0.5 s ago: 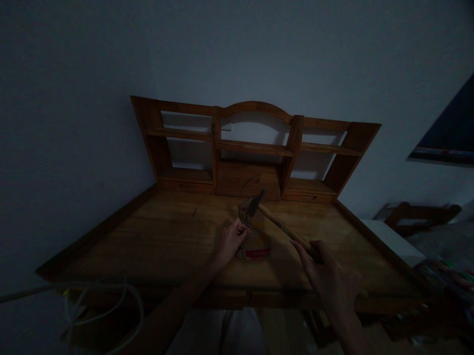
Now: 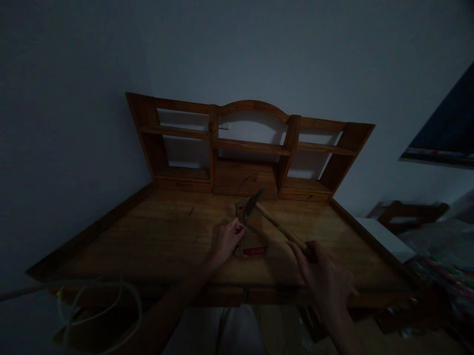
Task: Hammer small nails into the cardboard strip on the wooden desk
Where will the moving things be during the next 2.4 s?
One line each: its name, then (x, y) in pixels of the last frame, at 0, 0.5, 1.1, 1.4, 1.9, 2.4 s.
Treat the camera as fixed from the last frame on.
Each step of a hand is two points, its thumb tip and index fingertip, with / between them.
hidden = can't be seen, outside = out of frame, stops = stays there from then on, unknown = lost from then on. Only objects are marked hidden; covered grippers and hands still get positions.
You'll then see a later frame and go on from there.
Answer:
wooden-handled hammer: (276, 224) (275, 223) (276, 226) (273, 228) (285, 216) (287, 219)
left hand: (244, 228)/(242, 230) (244, 230)/(242, 231) (245, 230)/(242, 232) (245, 229)/(243, 231) (244, 226)/(247, 222) (246, 227)/(249, 225)
right hand: (294, 247)/(307, 250) (294, 246)/(305, 248) (292, 247)/(303, 250) (290, 248)/(300, 251) (300, 242)/(311, 247) (304, 243)/(313, 251)

